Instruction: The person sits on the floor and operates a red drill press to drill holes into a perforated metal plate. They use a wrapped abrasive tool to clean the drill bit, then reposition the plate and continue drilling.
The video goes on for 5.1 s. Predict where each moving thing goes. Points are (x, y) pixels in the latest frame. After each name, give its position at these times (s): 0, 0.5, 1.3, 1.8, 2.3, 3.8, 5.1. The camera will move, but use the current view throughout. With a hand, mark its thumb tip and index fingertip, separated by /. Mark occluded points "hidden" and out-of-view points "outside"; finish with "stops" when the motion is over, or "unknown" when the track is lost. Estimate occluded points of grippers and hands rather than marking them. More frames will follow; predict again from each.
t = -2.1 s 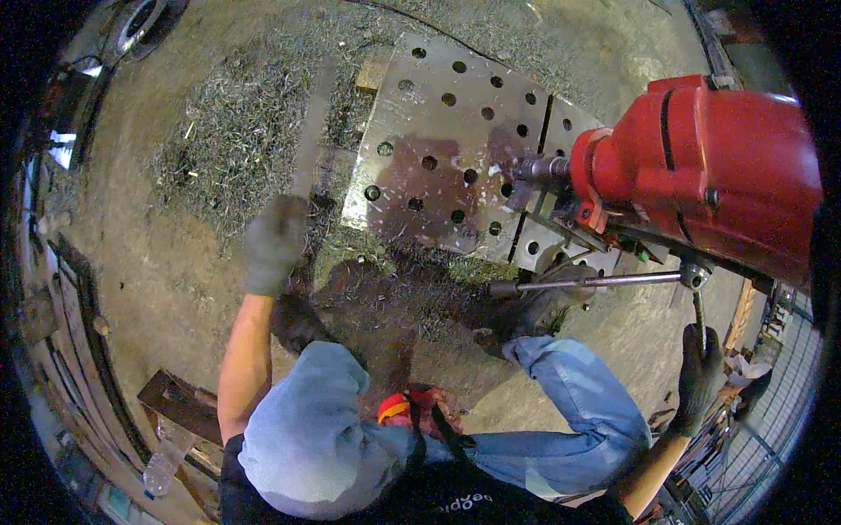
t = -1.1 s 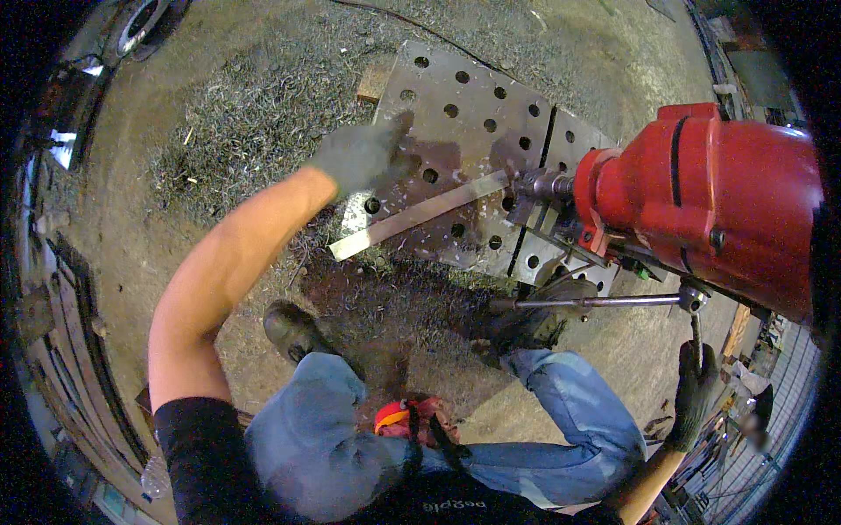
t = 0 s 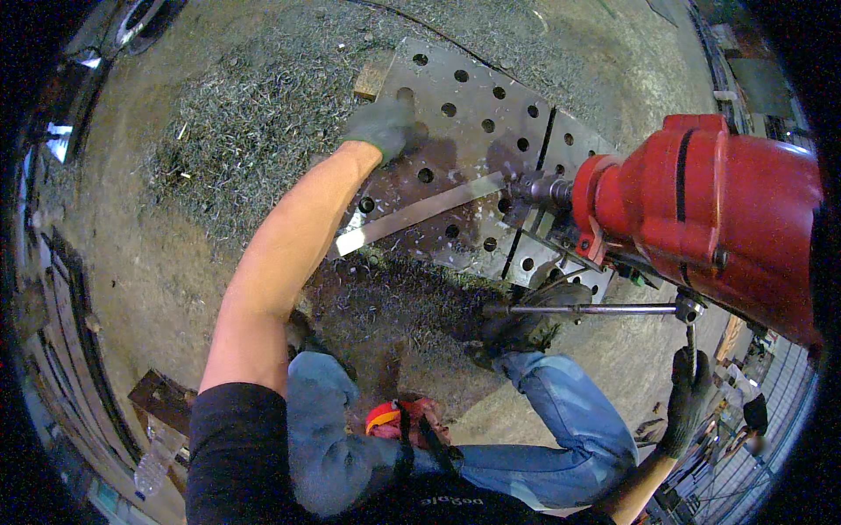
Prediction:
flat metal strip: (420, 210) (425, 208) (431, 231) stops
red magnetic drill press: (683, 220) (679, 212) (673, 161) (702, 200) (633, 155) (670, 186) (676, 187)
left hand: (414, 118)/(402, 101) (408, 220)/(411, 203) (277, 274)/(278, 256) (293, 244)/(290, 231) (336, 150)/(330, 140) (407, 99)/(394, 81) (372, 93)/(362, 94)
right hand: (681, 355)/(683, 358) (679, 357)/(682, 355) (697, 325)/(699, 318) (694, 337)/(702, 328) (643, 327)/(652, 319) (672, 347)/(682, 339) (669, 354)/(679, 344)

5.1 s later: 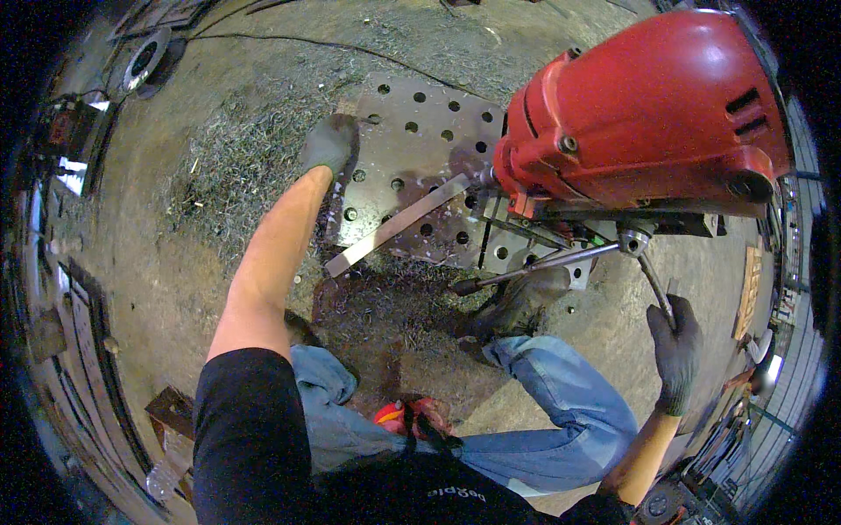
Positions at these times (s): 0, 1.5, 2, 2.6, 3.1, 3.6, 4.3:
flat metal strip: (397, 223) (397, 223) (397, 223) (397, 223) (399, 237) (394, 247) (291, 196)
red magnetic drill press: (624, 151) (635, 169) (637, 167) (607, 138) (597, 137) (593, 125) (595, 126)
left hand: (350, 122)/(343, 123) (385, 90)/(375, 88) (385, 88)/(376, 90) (355, 153)/(339, 148) (384, 237)/(386, 228) (387, 253)/(378, 246) (302, 155)/(281, 155)

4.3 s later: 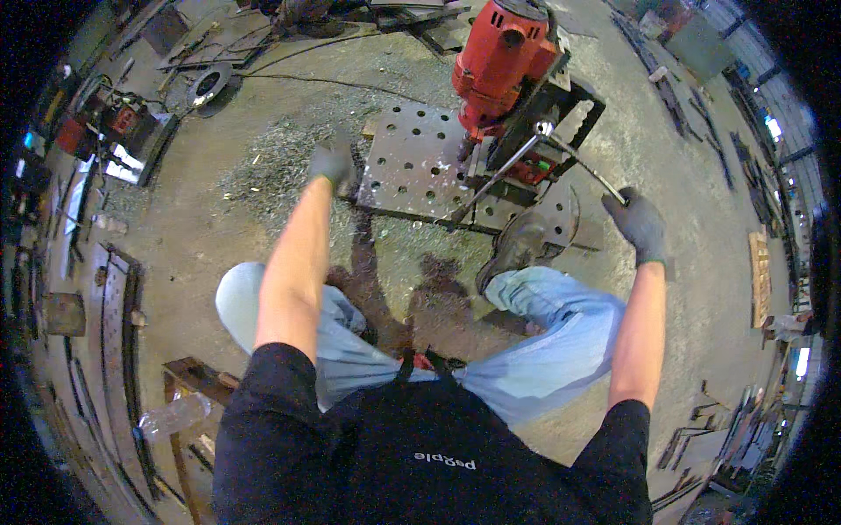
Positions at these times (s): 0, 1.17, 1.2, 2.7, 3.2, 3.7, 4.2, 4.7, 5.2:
red magnetic drill press: (519, 92) (519, 162) (520, 162) (668, 222) (654, 224) (584, 148) (520, 106) (518, 99) (517, 86)
left hand: (345, 140)/(328, 147) (390, 265)/(379, 257) (393, 262)/(381, 254) (389, 193)/(374, 189) (384, 183)/(366, 175) (299, 201)/(298, 202) (440, 52)/(441, 56) (433, 152)/(422, 161) (427, 160)/(438, 153)
right hand: (609, 197)/(623, 197) (612, 209)/(626, 220) (614, 210)/(628, 221) (659, 273)/(653, 276) (657, 265)/(649, 269) (602, 231)/(606, 251) (573, 220)/(581, 243) (535, 212)/(544, 224) (568, 126)/(565, 138)

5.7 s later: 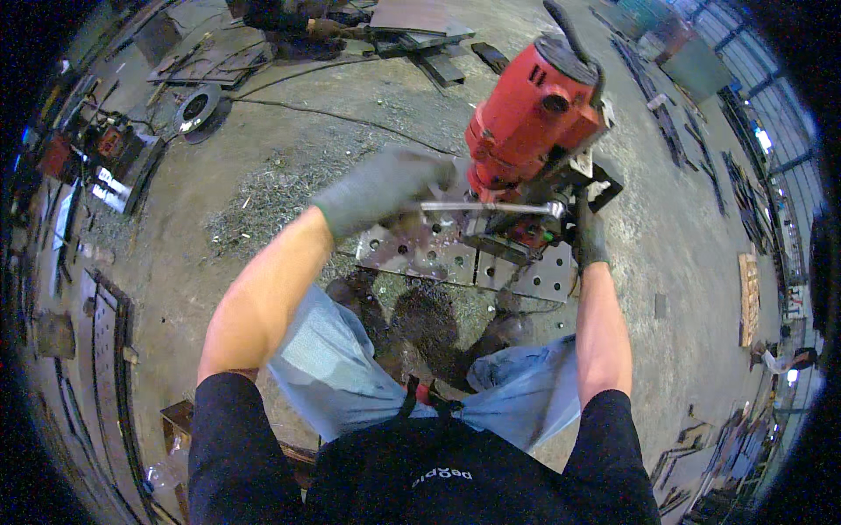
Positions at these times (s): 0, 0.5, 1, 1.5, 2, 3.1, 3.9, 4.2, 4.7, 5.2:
red magnetic drill press: (536, 151) (526, 150) (523, 152) (513, 125) (481, 131) (438, 121) (446, 113) (440, 108) (445, 108) (444, 103)
left hand: (446, 180)/(445, 195) (454, 133)/(454, 176) (402, 54)/(411, 89) (493, 119)/(485, 140) (367, 5)/(372, 22) (285, 117)/(287, 123) (296, 136)/(311, 144) (314, 175)/(315, 185) (293, 129)/(301, 142) (295, 131)/(303, 145)
right hand: (582, 186)/(565, 202) (573, 172)/(560, 185) (571, 178)/(558, 190) (559, 141)/(548, 156) (532, 163)/(526, 171) (493, 132)/(492, 141) (499, 121)/(494, 132) (500, 117)/(493, 133) (498, 135)/(494, 143) (500, 127)/(495, 136)

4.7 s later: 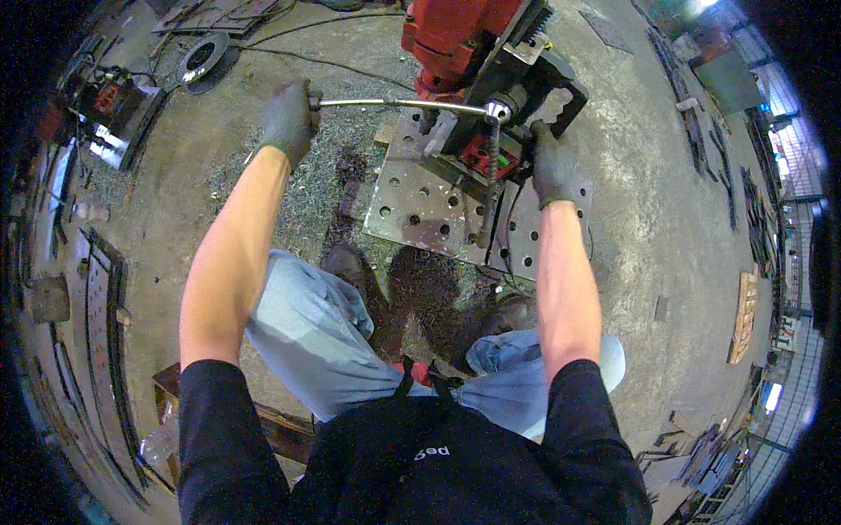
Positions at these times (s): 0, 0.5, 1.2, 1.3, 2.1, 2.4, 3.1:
red magnetic drill press: (484, 81) (484, 76) (477, 71) (472, 72) (475, 67) (479, 69) (499, 99)
left hand: (310, 87)/(318, 102) (312, 90)/(320, 106) (297, 90)/(307, 85) (304, 97)/(315, 95) (346, 145)/(340, 136) (350, 150)/(345, 132) outside/(451, 0)
right hand: (536, 118)/(530, 126) (540, 110)/(533, 118) (530, 143)/(544, 142) (509, 179)/(517, 176) (517, 202)/(533, 211) (581, 199)/(567, 205) (556, 195)/(576, 152)

